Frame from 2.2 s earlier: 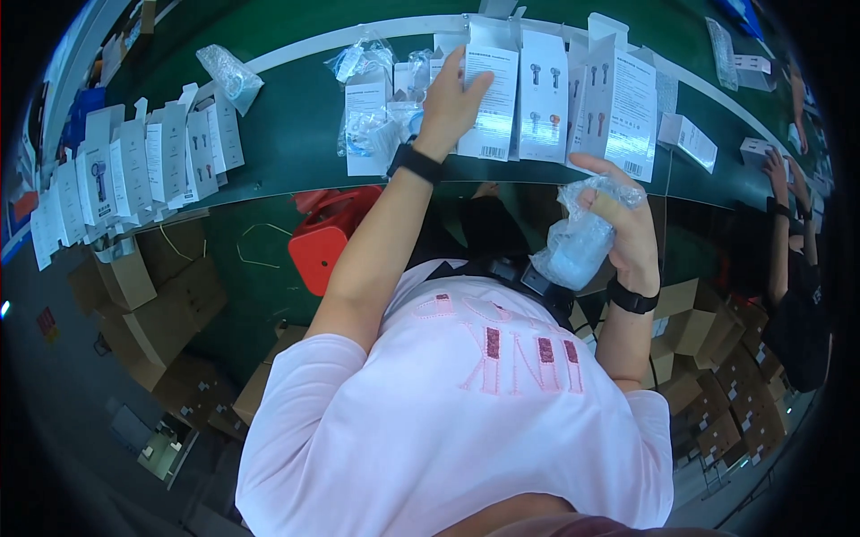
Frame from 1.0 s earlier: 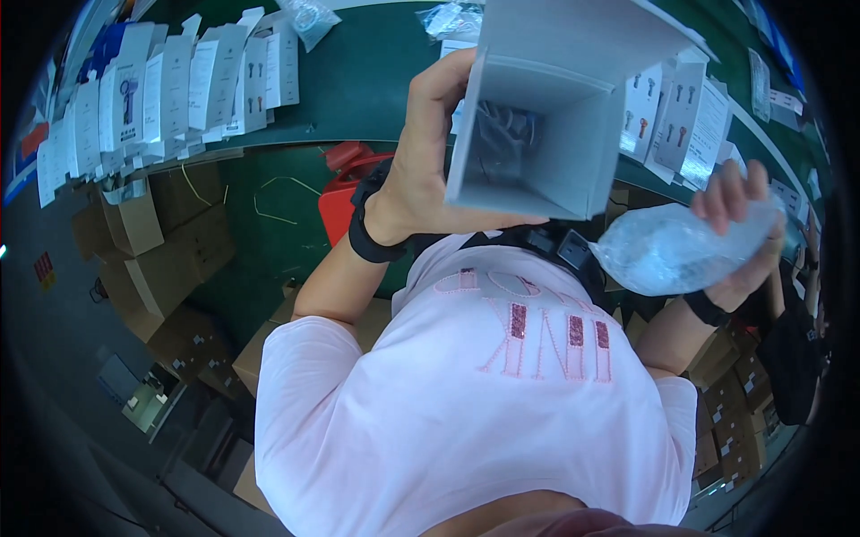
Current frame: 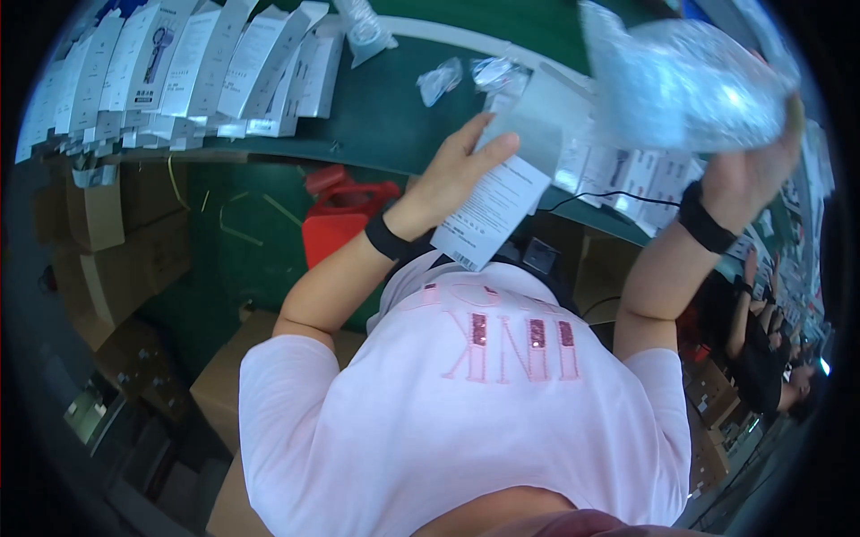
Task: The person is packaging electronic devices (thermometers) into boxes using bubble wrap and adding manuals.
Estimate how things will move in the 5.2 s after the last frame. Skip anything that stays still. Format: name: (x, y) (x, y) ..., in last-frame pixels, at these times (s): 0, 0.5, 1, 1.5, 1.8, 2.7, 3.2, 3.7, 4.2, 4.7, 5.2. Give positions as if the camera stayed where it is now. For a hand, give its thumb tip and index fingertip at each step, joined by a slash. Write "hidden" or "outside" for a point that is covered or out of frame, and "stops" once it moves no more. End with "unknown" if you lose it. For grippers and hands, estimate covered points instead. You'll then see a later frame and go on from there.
white product box: (497, 201) (560, 242) (562, 231) (375, 174) (410, 185) (535, 252) (585, 273) (595, 281) (734, 259) (723, 221) (723, 221)
bubble-wrapped blue device: (685, 87) (691, 210) (487, 154) (371, 144) (419, 136) hidden hidden hidden hidden hidden hidden
small clear accessory bag: (439, 81) (439, 81) (439, 81) (431, 88) (429, 84) (590, 188) hidden hidden hidden hidden hidden
bubble-wrapped blue device: hidden hidden hidden hidden hidden hidden hidden hidden (710, 130) (687, 103) (756, 168)
left hand: (508, 145)/(516, 132) (572, 178)/(573, 182) (545, 211)/(550, 176) (339, 158)/(341, 135) (380, 138)/(404, 116) (527, 258)/(528, 144) (575, 282)/(598, 221) (598, 278)/(609, 217) (588, 182)/(581, 148) (552, 208)/(544, 187) (689, 252)/(721, 176)
right hand: (790, 114)/(767, 68) (763, 151)/(739, 146) (561, 248)/(549, 228) (421, 78)/(432, 62) (424, 69)/(416, 32) (650, 209)/(632, 165) (635, 255)/(630, 205) (619, 287)/(618, 248) (729, 259)/(747, 264) (678, 128)/(690, 115) (773, 160)/(771, 146)

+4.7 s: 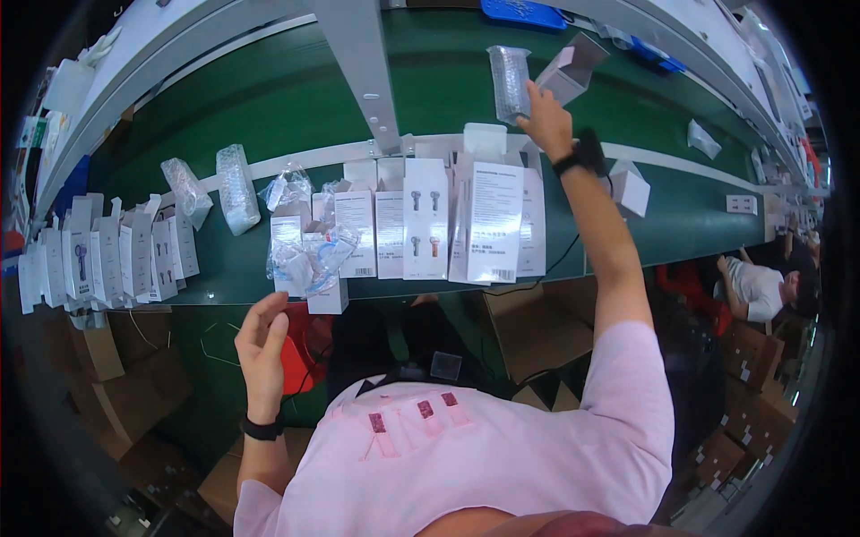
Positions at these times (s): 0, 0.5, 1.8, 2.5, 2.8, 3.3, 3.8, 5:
bubble-wrapped blue device: (509, 83) (535, 96) (224, 169) (284, 26) hidden hidden hidden hidden
white product box: (568, 72) (568, 72) (568, 72) (568, 72) (568, 72) (506, 69) (562, 118) (241, 257)
left hand: (280, 317)/(280, 297) (433, 314)/(348, 199) (203, 261)/(186, 235) (233, 293)/(231, 278) (265, 243)/(258, 213) (425, 253)/(381, 186) (451, 302)/(351, 155) (242, 269)/(209, 242)
right hand: (527, 117)/(535, 92) (582, 53)/(574, 38) (232, 130)/(244, 141) (277, 57)/(287, 55) (169, 245)/(188, 218) (499, 77)/(503, 47) (577, 212)/(568, 189) (245, 184)/(259, 131)

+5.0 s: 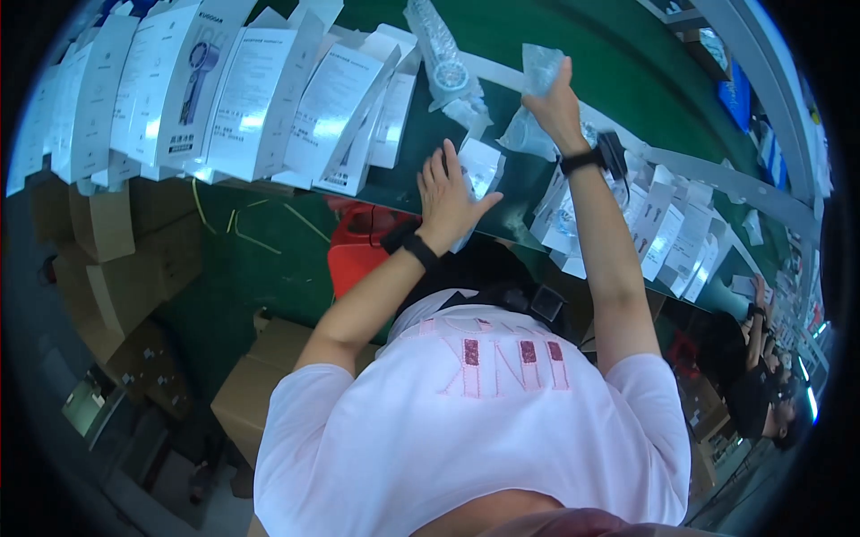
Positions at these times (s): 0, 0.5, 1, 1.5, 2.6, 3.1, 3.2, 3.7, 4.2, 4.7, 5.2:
white product box: (477, 175) (516, 181) (516, 181) (474, 213) (534, 304) (506, 283) (507, 264) (426, 238) (515, 278) (525, 305) (558, 314)
bubble-wrapped blue device: (535, 101) (621, 205) (608, 234) (622, 168) (636, 246) (528, 247) (529, 228) (418, 200) hidden hidden hidden
small clear accessory bag: (466, 115) (466, 115) (466, 115) (466, 115) (466, 115) (466, 115) (466, 115) (470, 104) (522, 209) (600, 237) hidden
left hand: (497, 195)/(451, 140) (541, 271)/(568, 195) (550, 290)/(576, 238) (493, 160)/(456, 144) (548, 230)/(555, 231) (504, 206)/(514, 184) (486, 197)/(508, 188) (354, 185)/(390, 168) (491, 155)/(546, 182) (576, 229)/(592, 230) (572, 297)/(597, 244)
right hand: (523, 99)/(569, 61) (673, 262)/(725, 217) (692, 288)/(750, 210) (666, 135)/(659, 118) (706, 169)/(681, 140) (550, 260)/(541, 210) (548, 267)/(539, 232) (471, 110)/(484, 98) (544, 226)/(545, 209) (567, 311)/(582, 296) (632, 299)/(644, 238)

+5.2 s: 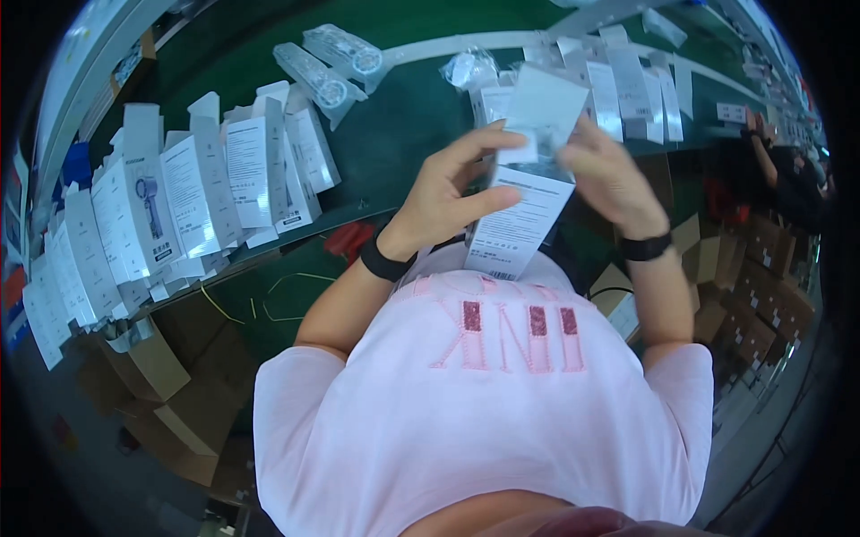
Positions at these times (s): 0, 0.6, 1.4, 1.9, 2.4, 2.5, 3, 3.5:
white product box: (520, 215) (597, 199) (697, 98) (698, 100) (698, 100) (698, 100) hidden hidden
bubble-wrapped blue device: hidden hidden outside outside (565, 51) (544, 64) (497, 69) (621, 132)
left hand: (504, 188)/(497, 130) (622, 179)/(621, 137) (524, 3)/outside outside (498, 2)/outside (467, 14)/outside (467, 55)/(483, 41) (534, 157)/(534, 165)
right hand: (566, 153)/(550, 99) (637, 199)/(640, 149) (704, 99)/(729, 99) (705, 104)/(713, 81) (615, 131)/(637, 85) (589, 136)/(611, 81) (527, 126)/(579, 66) (637, 116)/(640, 101)

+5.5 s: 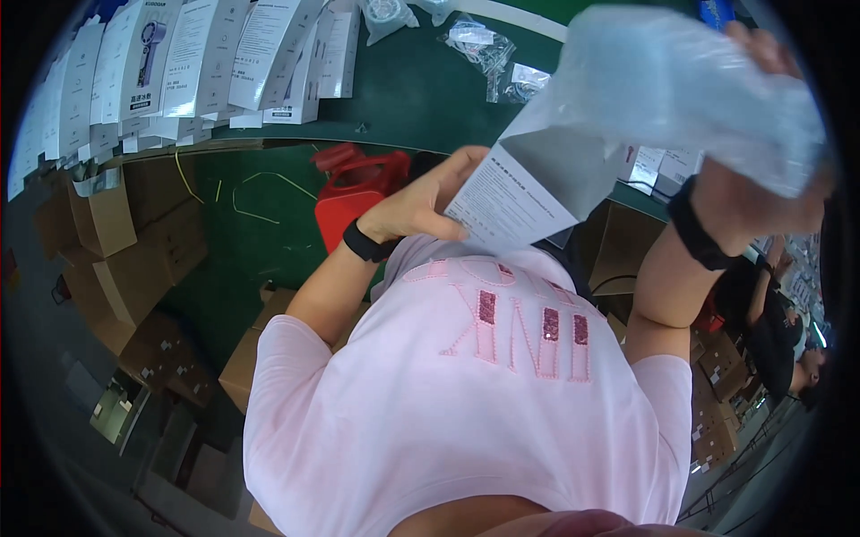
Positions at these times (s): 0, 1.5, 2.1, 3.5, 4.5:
bubble-wrapped blue device: (679, 94) (384, 138) hidden hidden hidden
white product box: (524, 195) (386, 167) (472, 184) (543, 206) (694, 231)
small clear accessory bag: (477, 43) (491, 41) (563, 89) hidden hidden
left hand: (471, 237)/(498, 157) (346, 152)/(349, 121) (460, 103)/(474, 75) (553, 193)/(555, 110) (646, 133)/(651, 58)

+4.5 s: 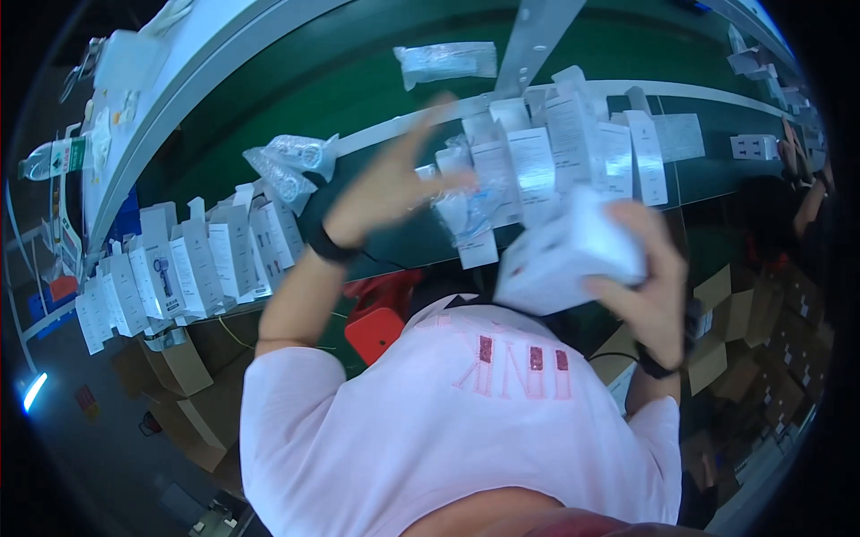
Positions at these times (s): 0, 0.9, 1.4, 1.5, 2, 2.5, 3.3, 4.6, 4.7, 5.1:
white product box: (567, 255) (701, 136) (701, 136) (701, 136) (701, 136) hidden hidden hidden hidden hidden
bubble-wrapped blue device: (446, 62) (393, 112) (351, 249) (329, 256) (469, 300) (541, 271) (482, 239) (517, 100) (444, 167) (389, 261)
white product box: (472, 231) (472, 231) (472, 231) (472, 231) (472, 231) (473, 219) (418, 223) (399, 297) (401, 306) (391, 328)
left hand: (470, 187)/(448, 102) (425, 169)/(405, 147) (392, 293)/(377, 246) (374, 302)/(361, 256) (462, 305)/(479, 293) (492, 234)/(444, 207) (433, 262)/(401, 232) (359, 227)/(409, 220) (364, 239)/(410, 230) (353, 265)/(395, 255)
right hand: (594, 283)/(613, 211) (732, 106)/(753, 102) (388, 300)/(331, 306) (353, 313)/(305, 321) (517, 267)/(474, 211) (534, 260)/(519, 229) (446, 230)/(443, 184) (520, 22)/(453, 23) (363, 68)/(363, 71) (354, 236)/(352, 227)

